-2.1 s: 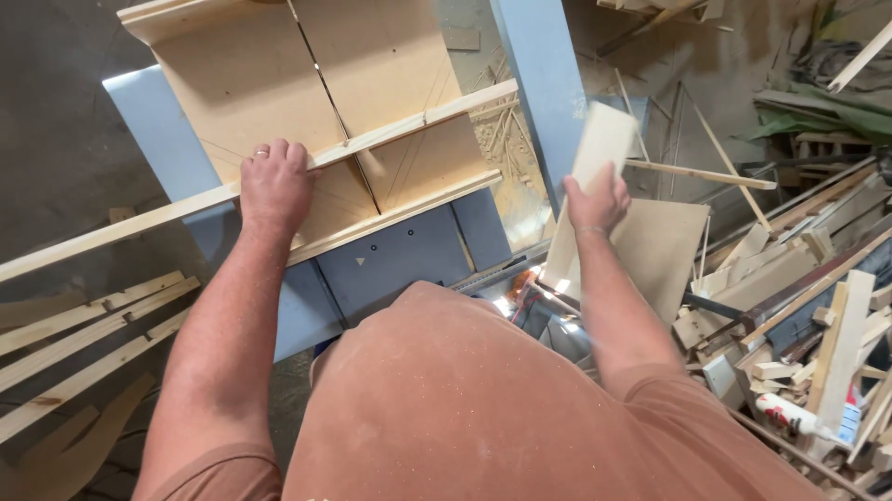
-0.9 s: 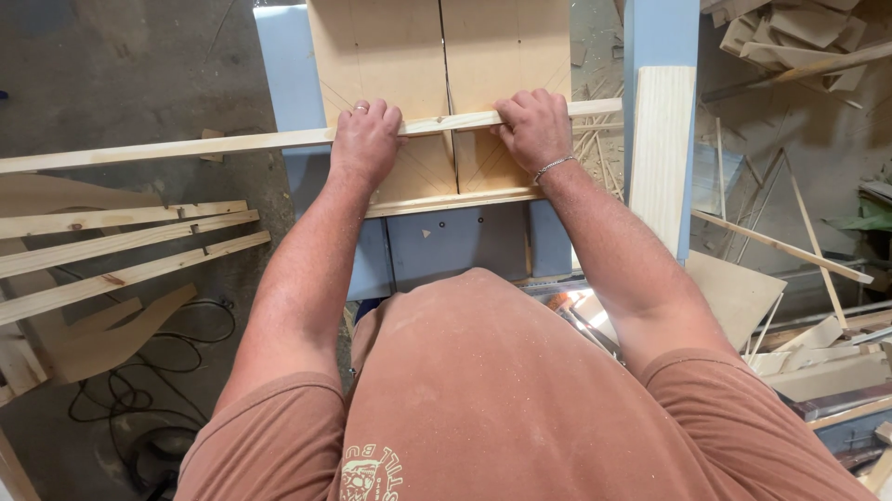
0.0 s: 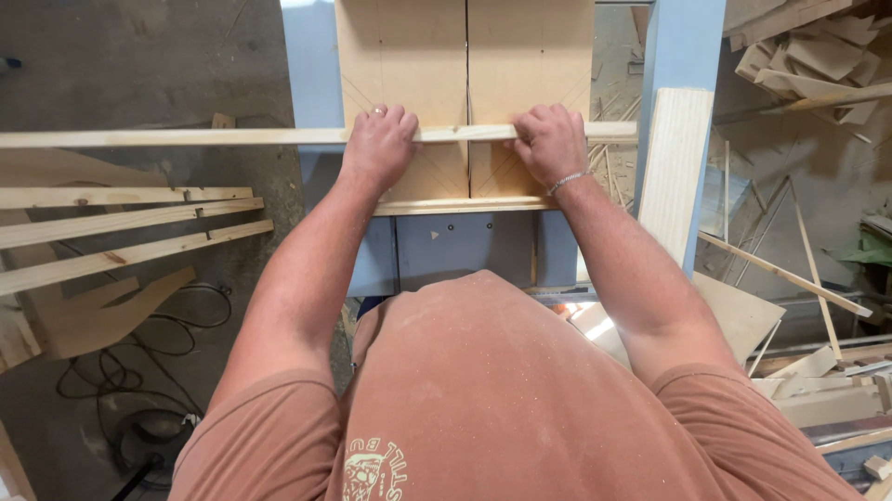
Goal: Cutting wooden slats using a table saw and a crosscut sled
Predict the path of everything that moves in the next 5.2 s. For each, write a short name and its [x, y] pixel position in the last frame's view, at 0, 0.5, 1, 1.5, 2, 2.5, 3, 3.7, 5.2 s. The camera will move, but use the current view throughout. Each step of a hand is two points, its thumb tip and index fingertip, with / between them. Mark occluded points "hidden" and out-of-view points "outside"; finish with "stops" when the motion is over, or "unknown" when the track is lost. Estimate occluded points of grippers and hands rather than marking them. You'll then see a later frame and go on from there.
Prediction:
long thin pine slat: [323, 136] [340, 174] [342, 177] [345, 176] [349, 179] [354, 181] [357, 181] [356, 171] [361, 166]
left hand: [416, 151]/[405, 134] [335, 177]/[305, 175] [328, 195]/[300, 177] [326, 191]/[301, 181] [344, 188]/[317, 184] [347, 183]/[316, 184] [362, 185]/[341, 183] [381, 189]/[359, 156] [388, 177]/[390, 157]
right hand: [514, 142]/[522, 138] [523, 180]/[522, 174] [522, 182]/[519, 173] [516, 190]/[519, 171] [517, 198]/[522, 173] [515, 197]/[525, 173] [520, 187]/[527, 171] [521, 180]/[528, 169] [519, 167]/[527, 156]

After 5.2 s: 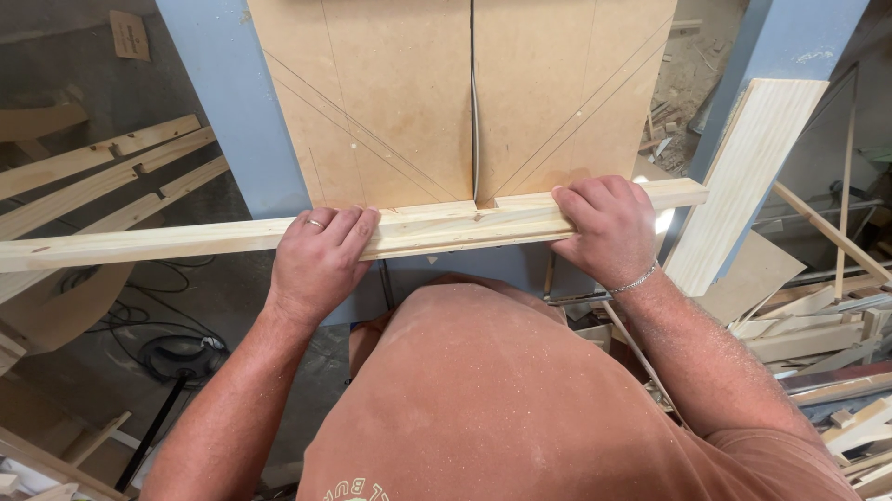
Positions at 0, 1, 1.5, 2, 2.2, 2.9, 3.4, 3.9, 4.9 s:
long thin pine slat: [334, 231] [328, 191] [313, 124] [316, 176] [326, 227] [324, 251] [323, 248] [313, 248] [310, 241]
wooden crosscut sled: [470, 102] [470, 64] [471, 27] [467, 61] [471, 95] [470, 116] stops
left hand: [373, 235]/[372, 212] [363, 204]/[365, 175] [349, 140]/[347, 111] [367, 189]/[358, 160] [374, 238]/[373, 210] [378, 265]/[374, 243] [403, 253]/[400, 237] [412, 249]/[406, 232] [406, 242]/[402, 225]
right hand: [547, 209]/[559, 198] [545, 179]/[568, 162] [558, 119]/[595, 114] [564, 166]/[584, 158] [549, 219]/[574, 206] [595, 235]/[614, 213] [607, 219]/[621, 203] [585, 215]/[612, 204] [577, 207]/[609, 197]

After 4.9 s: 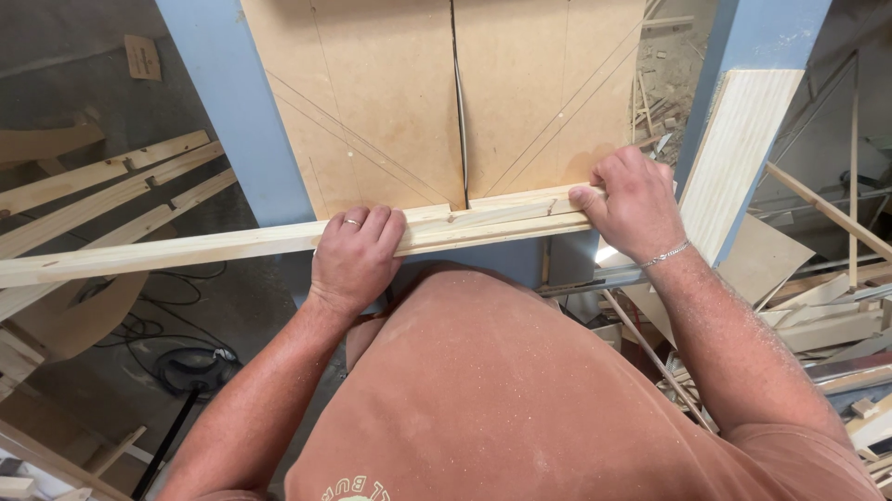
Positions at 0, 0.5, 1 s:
right hand: [567, 195]/[598, 184] [551, 234]/[587, 178] [594, 213]/[599, 176]

